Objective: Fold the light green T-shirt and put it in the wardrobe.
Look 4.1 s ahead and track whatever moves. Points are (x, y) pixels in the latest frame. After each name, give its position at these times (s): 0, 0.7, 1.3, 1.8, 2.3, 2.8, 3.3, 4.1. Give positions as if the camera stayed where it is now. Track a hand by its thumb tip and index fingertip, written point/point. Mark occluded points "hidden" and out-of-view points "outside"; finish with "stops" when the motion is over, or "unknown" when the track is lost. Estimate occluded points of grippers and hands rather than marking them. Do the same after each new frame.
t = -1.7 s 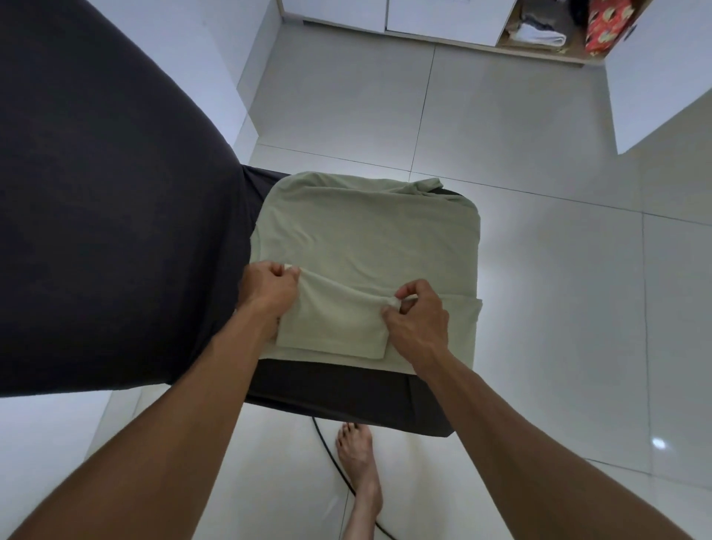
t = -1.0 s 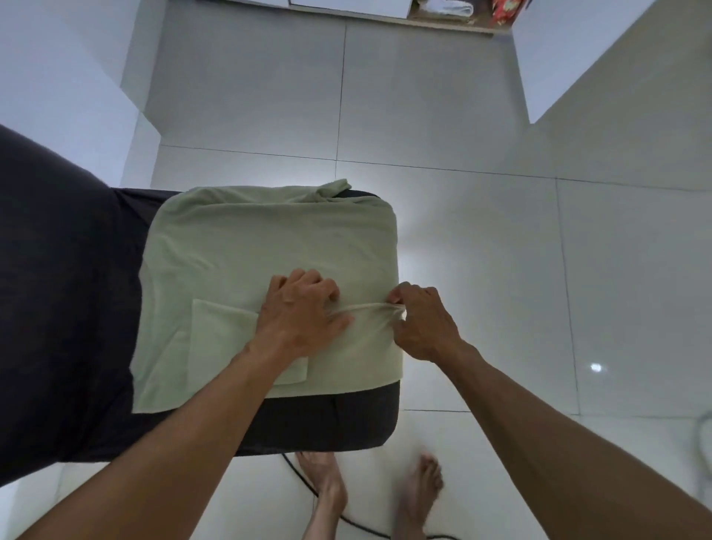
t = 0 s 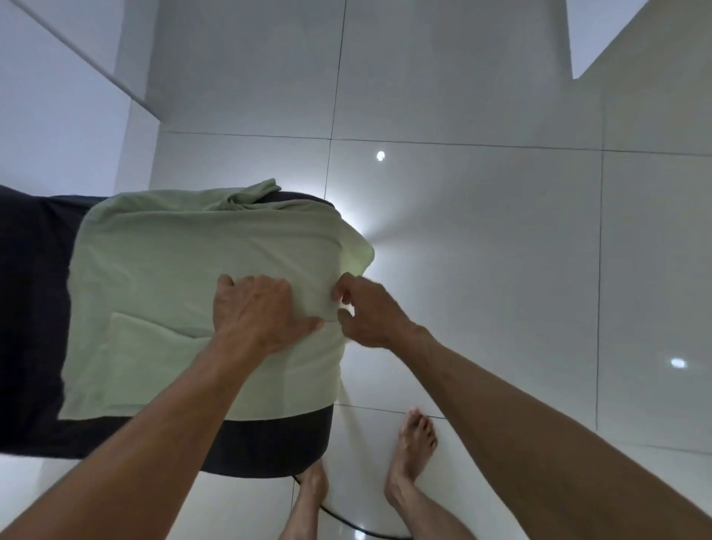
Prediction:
light green T-shirt: (209, 303) (208, 298) (195, 297) (205, 289) (212, 297) (219, 302) (201, 310) (185, 330)
left hand: (326, 313)/(276, 310) (254, 187)/(246, 187) (267, 185)/(271, 177) (253, 162)/(236, 151) (219, 168)/(200, 142) (215, 173)/(204, 152) (146, 222)/(149, 214) (120, 334)/(137, 336)
right hand: (344, 312)/(336, 299) (288, 189)/(287, 188) (274, 173)/(282, 178) (290, 165)/(302, 164) (335, 181)/(345, 175) (362, 188)/(361, 189) (380, 273)/(372, 250) (338, 326)/(331, 307)

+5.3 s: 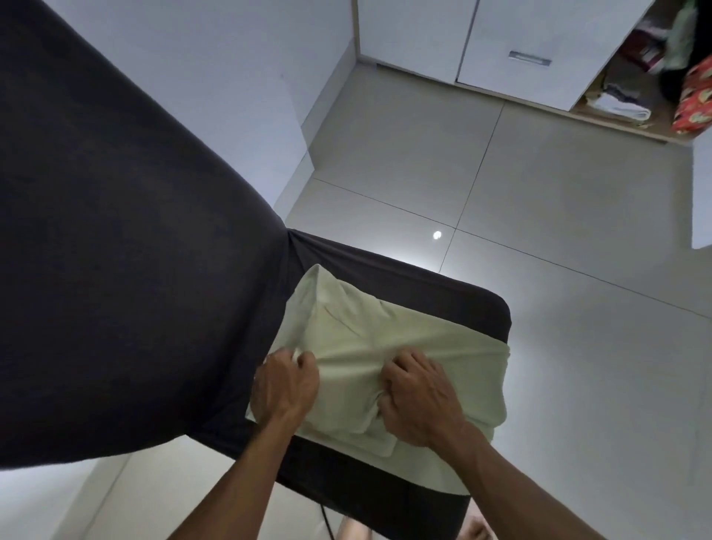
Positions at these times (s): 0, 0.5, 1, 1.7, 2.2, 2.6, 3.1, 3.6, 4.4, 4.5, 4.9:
left hand: (301, 353)/(301, 366) (290, 370)/(276, 380) (290, 348)/(284, 355) (313, 288)/(300, 297) (292, 268)/(294, 276) (345, 281)/(333, 279) (431, 330)/(415, 329) (429, 340)/(414, 324) (369, 427)/(344, 408) (351, 420)/(335, 402) (350, 338)/(338, 334)
right hand: (386, 397)/(390, 392) (386, 395)/(387, 383) (389, 397)/(390, 393) (389, 405)/(392, 397) (413, 319)/(418, 317) (465, 381)/(475, 364) (529, 444)/(515, 425) (488, 389)/(498, 352) (380, 383)/(392, 396) (381, 375)/(396, 391) (398, 335)/(401, 357)

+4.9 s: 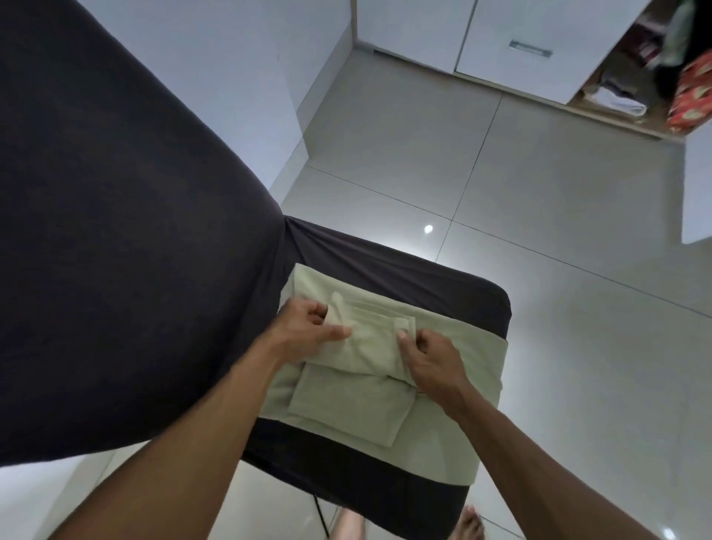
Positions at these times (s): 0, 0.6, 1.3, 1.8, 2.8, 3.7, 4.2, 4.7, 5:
light green T-shirt: (380, 370) (377, 367) (371, 364) (379, 364) (393, 379) (534, 431) (611, 459) (488, 419) (400, 383)
left hand: (352, 329)/(339, 325) (325, 305)/(318, 310) (358, 320)/(346, 297) (393, 364)/(368, 374) (502, 424)/(501, 434) (689, 496)/(622, 482) outside (485, 461)/(475, 464) (337, 391)/(340, 398)
right hand: (401, 327)/(403, 349) (421, 334)/(428, 335) (406, 364)/(394, 337) (480, 361)/(474, 357) (511, 381)/(493, 340) (660, 451)/(621, 430) outside/(688, 423) (514, 371)/(510, 364) (368, 325)/(368, 325)

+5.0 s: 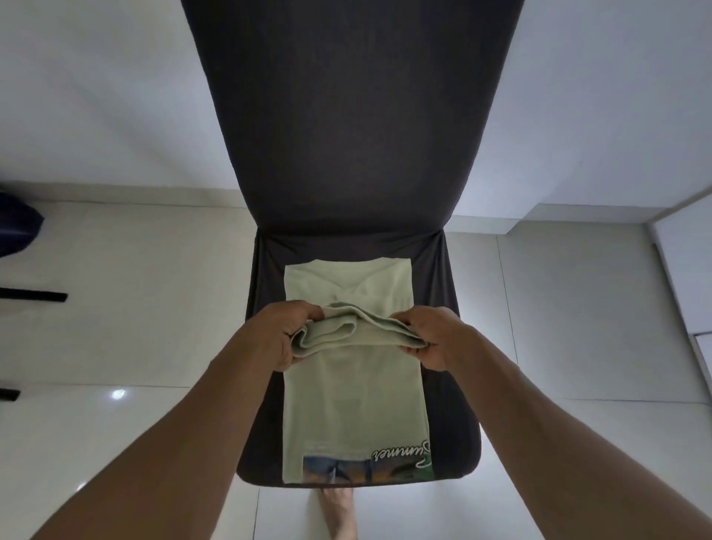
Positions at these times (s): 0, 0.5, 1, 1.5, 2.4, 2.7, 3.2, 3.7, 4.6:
light green T-shirt: (354, 371) (354, 352) (355, 353) (352, 355) (354, 371) (344, 374) (336, 355) (331, 340) (353, 303)
left hand: (329, 320)/(324, 326) (334, 271)/(320, 290) (309, 268)/(305, 278) (304, 333)/(285, 325) (310, 451)/(270, 438) (381, 379)/(363, 396) (358, 338)/(345, 350) (330, 278)/(342, 297) (287, 259)/(303, 277)
right hand: (388, 325)/(388, 327) (379, 278)/(382, 293) (399, 267)/(398, 286) (401, 322)/(414, 319) (409, 437)/(418, 445) (371, 439)/(365, 447) (345, 436)/(327, 423) (359, 344)/(333, 372) (412, 257)/(401, 267)

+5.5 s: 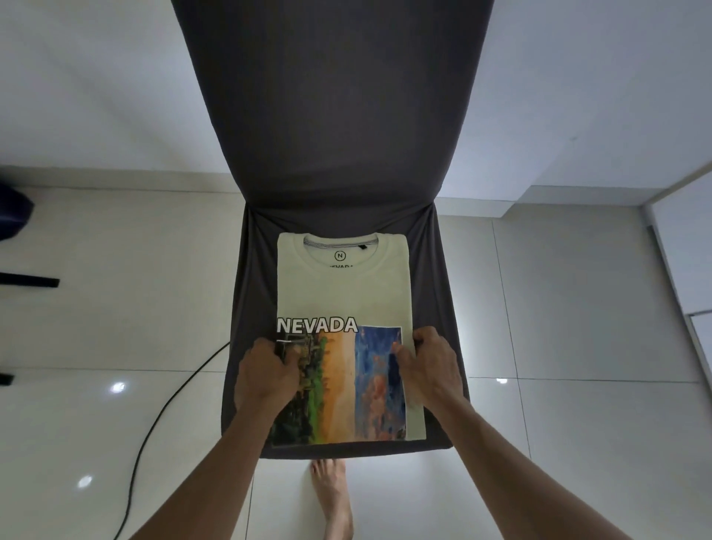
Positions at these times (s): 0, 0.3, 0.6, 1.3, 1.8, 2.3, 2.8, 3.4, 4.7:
light green T-shirt: (345, 336) (345, 341) (346, 337) (344, 334) (343, 331) (343, 320) (601, 252) hidden outside
left hand: (295, 344)/(279, 353) (290, 280)/(286, 293) (286, 251)/(279, 257) (311, 383)/(288, 347) (313, 316)/(302, 324) (322, 287)/(322, 286) (629, 156)/(614, 153) unknown
right hand: (397, 338)/(409, 341) (396, 280)/(402, 281) (406, 252)/(404, 249) (382, 370)/(405, 335) (384, 318)/(392, 325) (372, 289)/(362, 293) outside unknown

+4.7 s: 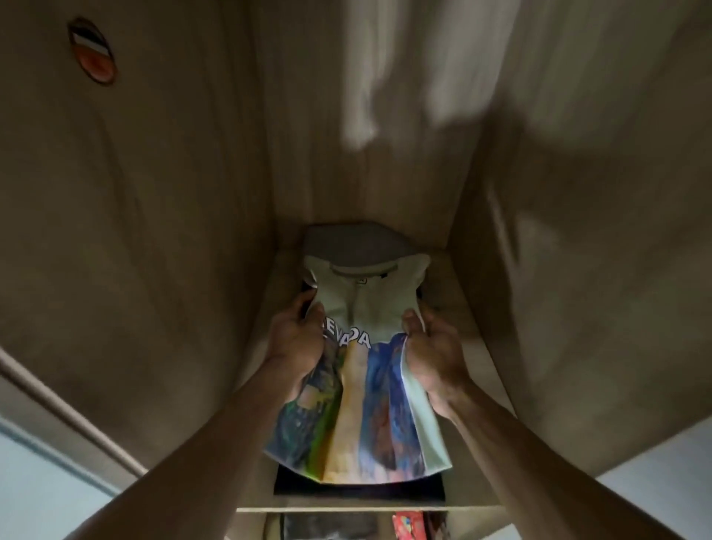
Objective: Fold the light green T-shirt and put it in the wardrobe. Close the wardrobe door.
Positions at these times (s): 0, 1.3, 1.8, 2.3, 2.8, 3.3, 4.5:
light green T-shirt: (360, 365) (362, 376) (362, 375) (367, 381) (367, 381) (367, 381) hidden
left hand: (319, 304)/(320, 287) (327, 380)/(319, 365) (348, 407)/(338, 382) (211, 518)/(219, 462) unknown
right hand: (408, 312)/(400, 299) (394, 406)/(404, 364) (378, 419)/(384, 383) (446, 501)/(439, 400) unknown

